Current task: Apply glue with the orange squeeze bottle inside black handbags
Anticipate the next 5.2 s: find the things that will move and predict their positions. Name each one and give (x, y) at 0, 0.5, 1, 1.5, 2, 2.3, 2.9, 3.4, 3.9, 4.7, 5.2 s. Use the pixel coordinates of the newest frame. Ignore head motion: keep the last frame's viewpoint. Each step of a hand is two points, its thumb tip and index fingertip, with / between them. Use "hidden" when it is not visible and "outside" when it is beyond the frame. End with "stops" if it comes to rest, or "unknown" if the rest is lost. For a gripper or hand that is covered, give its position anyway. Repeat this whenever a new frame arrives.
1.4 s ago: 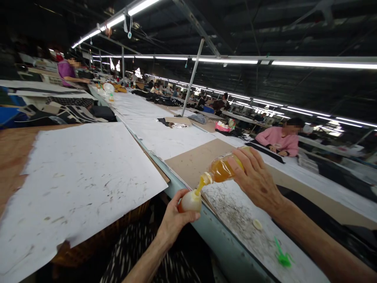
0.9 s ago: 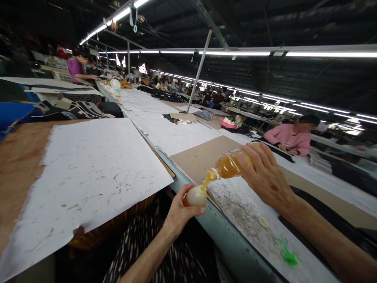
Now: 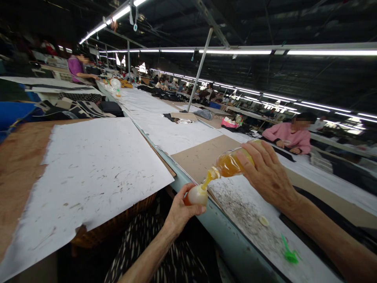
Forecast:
clear bottle of yellow glue: (232, 163) (233, 162) (233, 163) (232, 164) (232, 164) (233, 164) (234, 165) (233, 167) (232, 168) (234, 171) (234, 172)
right hand: (245, 163)/(237, 157) (246, 163)/(238, 157) (246, 164)/(237, 157) (246, 164)/(236, 158) (246, 165)/(236, 160) (247, 164)/(237, 159) (247, 166)/(238, 160) (247, 167)/(237, 162) (248, 170)/(237, 163) (249, 173)/(238, 165) (249, 173)/(239, 166)

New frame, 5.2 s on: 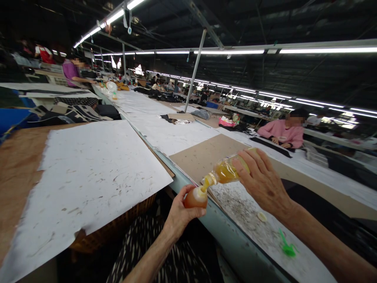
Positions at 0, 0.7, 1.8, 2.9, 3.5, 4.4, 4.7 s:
clear bottle of yellow glue: (229, 170) (230, 173) (229, 176) (229, 178) (231, 177) (230, 180) (229, 180)
right hand: (243, 170)/(233, 164) (244, 175)/(235, 166) (243, 181)/(235, 169) (242, 182)/(234, 171) (245, 182)/(237, 171) (244, 183)/(236, 173) (243, 184)/(235, 173)

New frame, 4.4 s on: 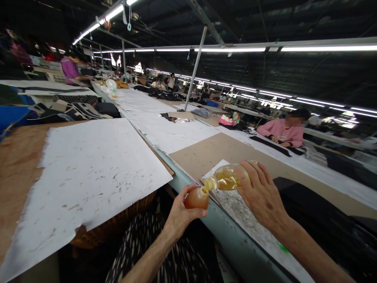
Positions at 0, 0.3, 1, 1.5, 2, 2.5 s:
clear bottle of yellow glue: (230, 178) (229, 178) (226, 182) (225, 183) (226, 188) (229, 192)
right hand: (243, 181)/(235, 170) (242, 182)/(235, 170) (239, 187)/(232, 176) (238, 188)/(230, 177) (240, 191)/(228, 181) (240, 212)/(221, 179)

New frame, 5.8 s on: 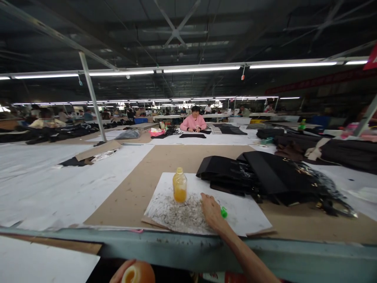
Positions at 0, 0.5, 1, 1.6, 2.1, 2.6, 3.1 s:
white bottle cap: hidden (195, 216) (168, 249) (140, 260) (130, 269) (119, 280) outside
right hand: (199, 203)/(200, 198) (198, 224)/(190, 214) (172, 266)/(167, 230) (151, 264)/(128, 247) (138, 274)/(119, 253) (127, 277)/(114, 282) outside

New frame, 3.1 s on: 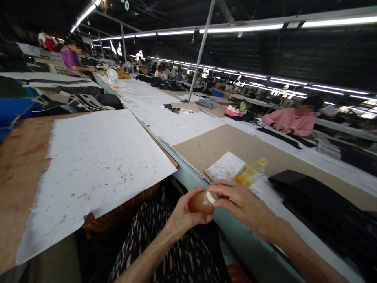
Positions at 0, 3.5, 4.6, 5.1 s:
orange squeeze bottle: (201, 203) hidden hidden (208, 207)
white bottle cap: (211, 197) (263, 161) stops
right hand: (218, 199)/(205, 195) (259, 160)/(260, 160) (297, 229)/(301, 233) (291, 234)/(294, 239)

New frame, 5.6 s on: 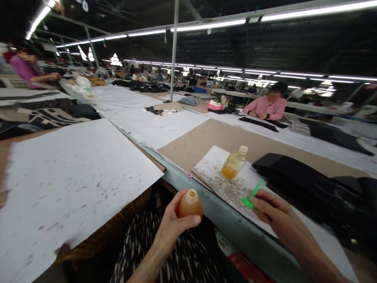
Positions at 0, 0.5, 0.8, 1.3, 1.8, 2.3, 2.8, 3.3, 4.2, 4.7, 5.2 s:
orange squeeze bottle: (190, 206) (178, 204) (176, 204) (176, 204) (179, 207) (184, 211) (181, 213) (185, 219) (182, 214) (183, 207) (179, 204)
green nozzle cap: (250, 198) (189, 189) (184, 191) (184, 193) (188, 195) (194, 200) (193, 201) (193, 206) (192, 199) (190, 193) (188, 191)
left hand: (200, 219)/(191, 192) (190, 219)/(182, 194) (188, 220)/(180, 195) (188, 221)/(179, 193) (192, 225)/(184, 195) (198, 231)/(188, 199) (194, 234)/(190, 203) (195, 242)/(195, 208) (193, 232)/(189, 203) (197, 220)/(185, 196) (193, 216)/(185, 193)
right hand: (251, 198)/(250, 202) (191, 190)/(189, 189) (186, 192)/(184, 191) (186, 194)/(185, 192) (193, 202)/(185, 193) (192, 205)/(190, 203) (191, 208)/(188, 204) (193, 212)/(189, 211) (190, 208)/(187, 203) (185, 198)/(189, 197) (188, 200)/(191, 184)

